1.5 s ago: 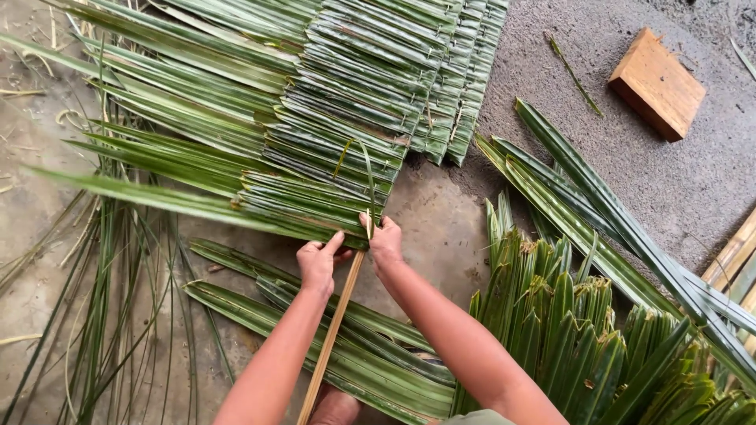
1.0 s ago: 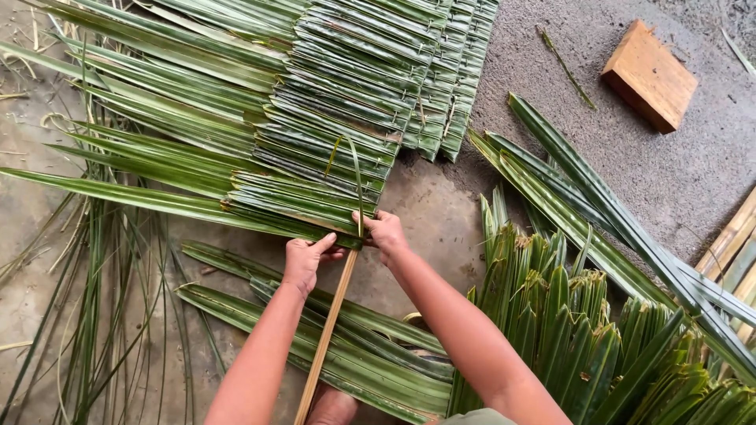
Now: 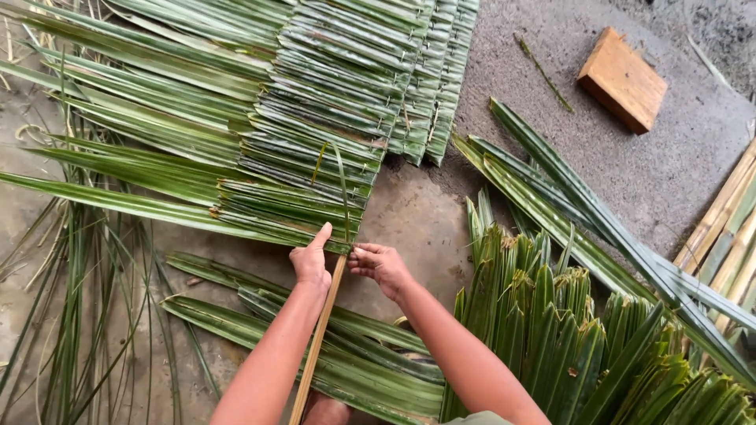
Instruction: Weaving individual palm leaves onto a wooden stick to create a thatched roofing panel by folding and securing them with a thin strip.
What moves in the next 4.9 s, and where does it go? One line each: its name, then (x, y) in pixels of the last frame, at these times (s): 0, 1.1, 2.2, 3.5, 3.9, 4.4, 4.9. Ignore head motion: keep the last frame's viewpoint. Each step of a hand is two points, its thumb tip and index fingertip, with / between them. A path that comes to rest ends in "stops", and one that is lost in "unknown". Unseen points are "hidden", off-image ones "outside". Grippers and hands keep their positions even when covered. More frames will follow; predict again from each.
thin green binding strip: (343, 181) (343, 181) (348, 184) (346, 177) (346, 177) (350, 178) (309, 173)
left hand: (331, 229)/(315, 241) (331, 235)/(318, 242) (332, 222)/(310, 245) (329, 220)/(316, 242) (339, 221)/(324, 233) (342, 219)/(330, 225) (340, 226)/(331, 245)
right hand: (352, 248)/(351, 248) (332, 229)/(343, 215) (322, 207)/(325, 196) (345, 225)/(348, 226) (339, 224)/(344, 229) (328, 189)/(325, 172) (307, 177)/(316, 177)

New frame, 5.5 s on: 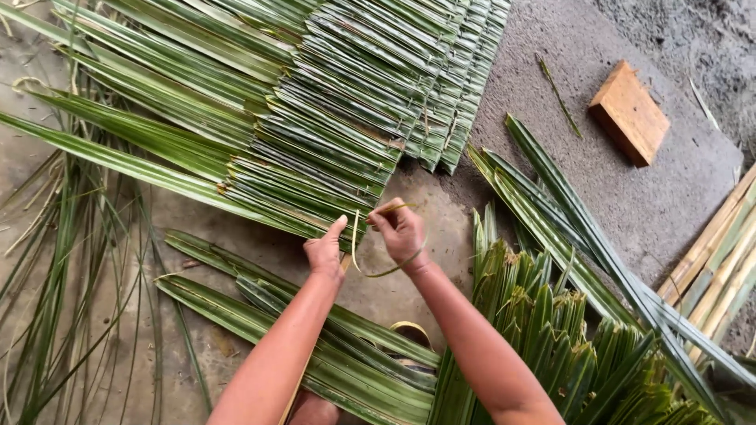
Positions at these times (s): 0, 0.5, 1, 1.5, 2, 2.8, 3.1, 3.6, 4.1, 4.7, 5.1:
thin green binding strip: (380, 274) (370, 296) (342, 304) (330, 266) (328, 243) (323, 243) (325, 244) (327, 244) (328, 245) (334, 243) (345, 243)
right hand: (371, 213)/(372, 212) (358, 221)/(361, 223) (357, 223)/(359, 226) (358, 221)/(357, 222) (357, 231)/(355, 221) (359, 232)/(365, 235) (356, 227)/(362, 231) (353, 228)/(356, 230) (352, 227)/(352, 231) (352, 231)/(357, 228) (349, 245)/(349, 235)

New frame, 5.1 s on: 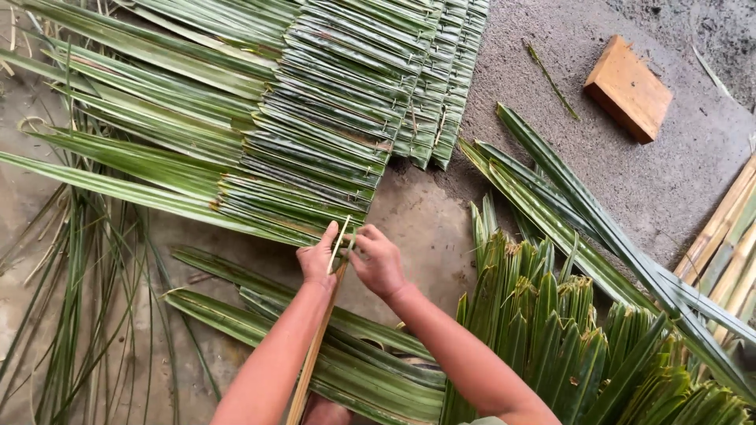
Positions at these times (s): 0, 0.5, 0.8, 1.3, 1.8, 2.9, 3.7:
thin green binding strip: (337, 248) (324, 266) (289, 349) (339, 190) (317, 224) (313, 265) (327, 257)
left hand: (340, 223)/(329, 238) (337, 224)/(311, 255) (336, 225)/(312, 257) (314, 215)/(304, 236) (316, 220)/(312, 229) (331, 225)/(363, 256) (334, 216)/(335, 229)
right hand: (344, 249)/(343, 239) (321, 299)/(315, 300) outside/(319, 419) (348, 166)/(340, 154) (291, 209)/(292, 205) (299, 294)/(314, 324) (341, 216)/(328, 218)

